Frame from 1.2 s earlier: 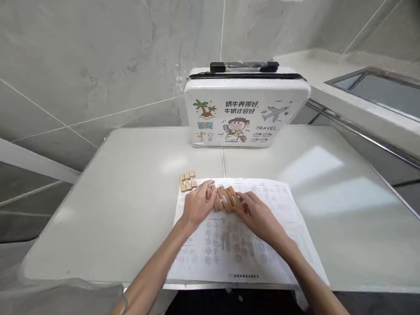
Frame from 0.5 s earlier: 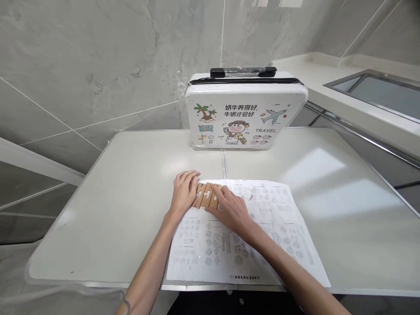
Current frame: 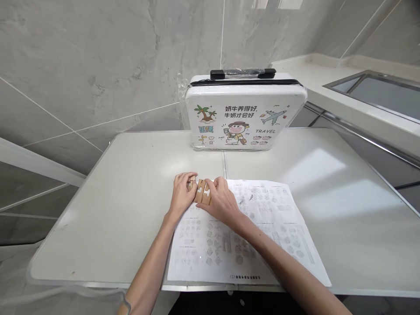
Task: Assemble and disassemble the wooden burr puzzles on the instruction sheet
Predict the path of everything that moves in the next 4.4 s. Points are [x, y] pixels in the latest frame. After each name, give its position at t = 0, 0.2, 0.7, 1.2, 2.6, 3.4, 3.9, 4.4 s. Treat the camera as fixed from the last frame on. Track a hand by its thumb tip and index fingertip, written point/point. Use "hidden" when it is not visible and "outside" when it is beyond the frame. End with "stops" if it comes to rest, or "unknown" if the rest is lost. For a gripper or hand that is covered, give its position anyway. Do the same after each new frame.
flat notched wooden puzzle piece: [207, 192] [206, 189] [210, 185] stops
left hand: [194, 181]/[198, 176] [194, 180]/[198, 176] [182, 175]/[185, 174] [177, 169]/[179, 168] [181, 172]/[182, 170] [182, 172]/[184, 171] [193, 177]/[188, 171] [204, 194]/[197, 174]
right hand: [197, 205]/[204, 184] [200, 203]/[202, 180] [239, 180]/[238, 185] [243, 181]/[243, 187] [254, 175]/[254, 183] stops

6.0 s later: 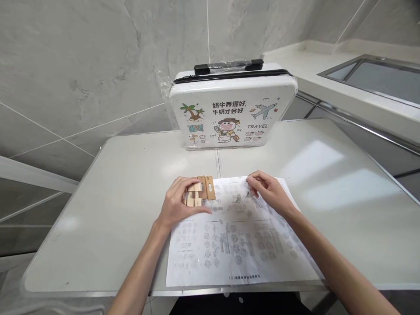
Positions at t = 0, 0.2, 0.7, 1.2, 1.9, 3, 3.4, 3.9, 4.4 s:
light wooden block burr puzzle: [194, 195] [216, 216] [233, 236] [242, 233] [243, 228] [230, 241] [228, 239] [228, 234] [223, 230]
left hand: [212, 213]/[199, 183] [238, 244]/[227, 200] [237, 266]/[233, 214] [223, 261]/[218, 216] [215, 243]/[216, 214] [228, 236]/[224, 235] [222, 230]/[220, 231] [216, 224]/[220, 228] [207, 218]/[211, 207]
right hand: [247, 178]/[248, 186] [232, 212]/[220, 201] [238, 225]/[222, 223] [243, 228]/[230, 226] [246, 225]/[235, 236] [223, 247]/[238, 264] [226, 253]/[237, 259] [228, 238]/[229, 244] [233, 230]/[227, 231]

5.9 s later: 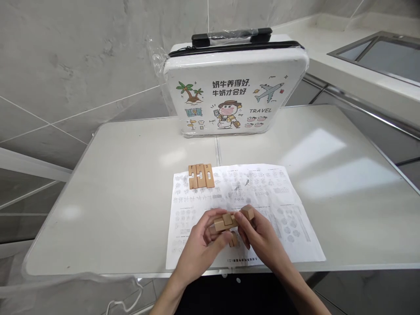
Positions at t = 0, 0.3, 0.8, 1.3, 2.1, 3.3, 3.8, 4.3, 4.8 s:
light wooden block burr puzzle: [227, 223] [229, 225] [219, 217] [223, 221] [225, 225] [230, 234] [241, 218] [285, 177] [284, 175]
left hand: [234, 232]/[229, 214] [239, 245]/[230, 211] [230, 229]/[218, 204] [235, 241]/[223, 211] [236, 247]/[224, 212] [241, 260]/[233, 217] [233, 238]/[221, 202] [223, 224]/[223, 212] [221, 224]/[223, 213]
right hand: [235, 212]/[246, 230] [237, 209]/[246, 228] [245, 203]/[235, 211] [233, 216]/[231, 214] [239, 232]/[221, 221] [237, 228]/[241, 242] [251, 213]/[260, 236] [293, 177]/[297, 195] [291, 173]/[294, 192]

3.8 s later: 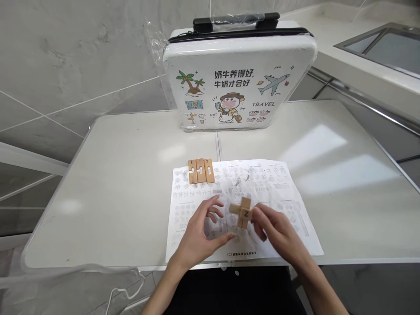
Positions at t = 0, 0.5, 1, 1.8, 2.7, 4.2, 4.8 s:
light wooden block burr puzzle: [241, 213] [286, 172] stops
flat notched wooden puzzle piece: [192, 171] [192, 171] [192, 171] [192, 171] hidden [216, 209] [213, 206]
flat notched wooden puzzle piece: [201, 171] [201, 171] [201, 171] [201, 171] [202, 171] [227, 211] [230, 209]
flat slotted wooden puzzle piece: [209, 171] [209, 171] [209, 171] [209, 171] [210, 168] [238, 213] [247, 214]
left hand: [233, 233]/[221, 197] [222, 219]/[222, 207] [220, 219]/[223, 208] [214, 205]/[216, 199] [213, 181]/[210, 157] [219, 217]/[214, 203] [208, 212]/[210, 210]
right hand: [251, 208]/[259, 231] [294, 172]/[297, 191] [291, 169]/[294, 187] [277, 214]/[275, 228] [274, 214]/[273, 228] [240, 226]/[235, 198] [247, 231]/[249, 198]

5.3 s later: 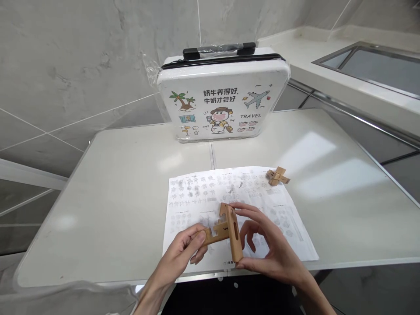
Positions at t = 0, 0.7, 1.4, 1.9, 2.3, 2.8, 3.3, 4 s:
flat notched wooden puzzle piece: [215, 234] [216, 239] [220, 250] [231, 253] [231, 247] [215, 230] [212, 227] [218, 238]
flat notched wooden puzzle piece: [223, 214] [223, 214] [223, 214] [223, 214] [223, 214] [223, 214] [234, 211] [223, 236]
flat slotted wooden puzzle piece: [234, 233] [233, 241] [236, 255] [223, 257] [221, 250] [208, 236] [205, 229] [223, 231]
left hand: [207, 232]/[209, 246] [207, 238]/[208, 252] [211, 246]/[209, 263] [219, 246]/[224, 258] [217, 240]/[225, 247] [203, 231]/[212, 240] [198, 229]/[203, 234] [211, 239]/[218, 244]
right hand: [236, 263]/[235, 213] [235, 271]/[233, 222] [238, 293]/[233, 233] [226, 292]/[223, 230] [224, 286]/[221, 227] [228, 264]/[228, 215] [231, 223]/[235, 197] [224, 264]/[217, 217]

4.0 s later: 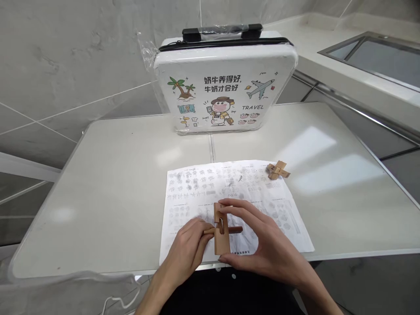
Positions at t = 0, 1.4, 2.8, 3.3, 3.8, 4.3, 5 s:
flat notched wooden puzzle piece: [217, 231] [220, 240] [251, 171] [257, 160] stops
flat notched wooden puzzle piece: [222, 229] [221, 246] [251, 171] [257, 160] stops
flat slotted wooden puzzle piece: [222, 224] [225, 236] [251, 171] [257, 160] stops
left hand: [209, 232]/[216, 237] [209, 242]/[210, 247] [211, 216]/[211, 217] [210, 217]/[211, 219] [210, 217]/[212, 219] [177, 216]/[177, 220] [173, 213]/[173, 216]
right hand: [222, 256]/[216, 210] [231, 273]/[224, 242] [259, 175]/[253, 180] [258, 164]/[259, 160] [259, 158]/[257, 157] [260, 208]/[258, 216] [259, 215]/[255, 221]

